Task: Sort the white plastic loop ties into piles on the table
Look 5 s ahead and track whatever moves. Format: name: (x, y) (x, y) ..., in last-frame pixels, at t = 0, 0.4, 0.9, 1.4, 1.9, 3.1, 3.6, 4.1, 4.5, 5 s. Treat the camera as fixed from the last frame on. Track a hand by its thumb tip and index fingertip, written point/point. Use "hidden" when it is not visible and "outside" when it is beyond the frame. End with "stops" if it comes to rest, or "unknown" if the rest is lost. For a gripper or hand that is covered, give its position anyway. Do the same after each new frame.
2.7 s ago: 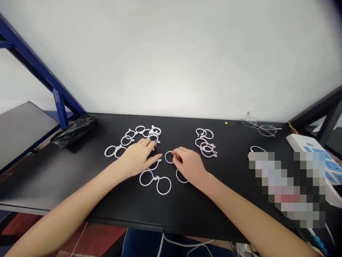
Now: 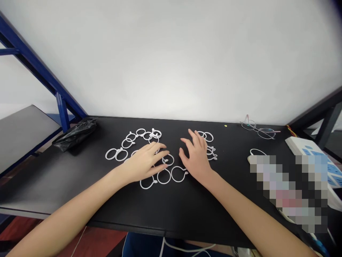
white plastic loop tie: (164, 176) (164, 176) (165, 179) (164, 173) (166, 171) (166, 171) (166, 171) (166, 171) (164, 171) (153, 167)
white plastic loop tie: (178, 173) (178, 173) (171, 166) (170, 162) (169, 149) (162, 156) (160, 156) (164, 155) stops
white plastic loop tie: (200, 135) (199, 135) (196, 136) (196, 136) (196, 136) (196, 136) (196, 136) (196, 138) (195, 141) (194, 144)
left hand: (166, 165)/(170, 154) (173, 187)/(180, 173) (169, 175)/(169, 168) (167, 168)/(168, 162) (165, 161)/(167, 154) (165, 161)/(163, 163) (163, 159)/(163, 158) (164, 161)/(162, 159) (162, 163)/(164, 160) (155, 160)/(163, 159)
right hand: (182, 148)/(180, 141) (183, 145)/(188, 140) (187, 143)/(185, 142) (178, 159)/(170, 158) (176, 152)/(173, 153) (170, 157)/(169, 159) (185, 144)/(187, 138) (188, 143)/(185, 139) (194, 145)/(185, 142) (189, 144)/(185, 143)

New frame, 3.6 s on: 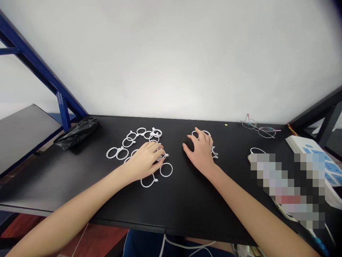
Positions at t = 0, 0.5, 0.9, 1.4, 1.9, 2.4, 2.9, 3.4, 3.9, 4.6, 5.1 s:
white plastic loop tie: (166, 169) (166, 169) (165, 169) (154, 166) stops
white plastic loop tie: (197, 135) (197, 137) (196, 139) (194, 143) (193, 144) (192, 144) (191, 145) (189, 146) hidden hidden (182, 145)
left hand: (164, 158)/(164, 157) (165, 160)/(163, 157) (163, 161)/(165, 159) (156, 158)/(163, 158) stops
right hand: (185, 143)/(188, 137) (189, 142)/(186, 138) (194, 144)/(185, 141) (189, 143)/(185, 141) (191, 143)/(185, 143) (191, 140)/(185, 141) (187, 143)/(181, 145) (184, 145)/(179, 148) (182, 148)/(178, 151) stops

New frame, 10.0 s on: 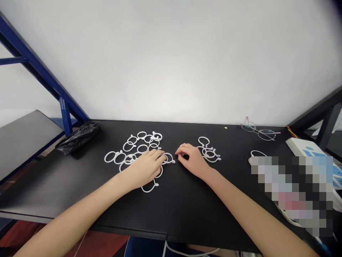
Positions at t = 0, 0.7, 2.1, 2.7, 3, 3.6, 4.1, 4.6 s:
left hand: (159, 164)/(166, 161) (159, 164)/(166, 161) (159, 164)/(166, 161) (161, 164)/(167, 161) (162, 165)/(167, 161) (161, 164)/(167, 161) (164, 166)/(167, 159) (167, 169)/(167, 158)

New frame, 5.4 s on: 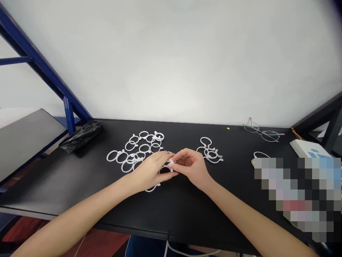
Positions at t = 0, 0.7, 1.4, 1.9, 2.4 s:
left hand: (177, 172)/(176, 161) (174, 170)/(177, 163) (165, 157)/(164, 147) (163, 157)/(163, 151) (164, 158)/(165, 152)
right hand: (169, 166)/(174, 161) (171, 162)/(172, 166) (183, 149)/(180, 148) (192, 151)/(184, 143) (193, 154)/(180, 146)

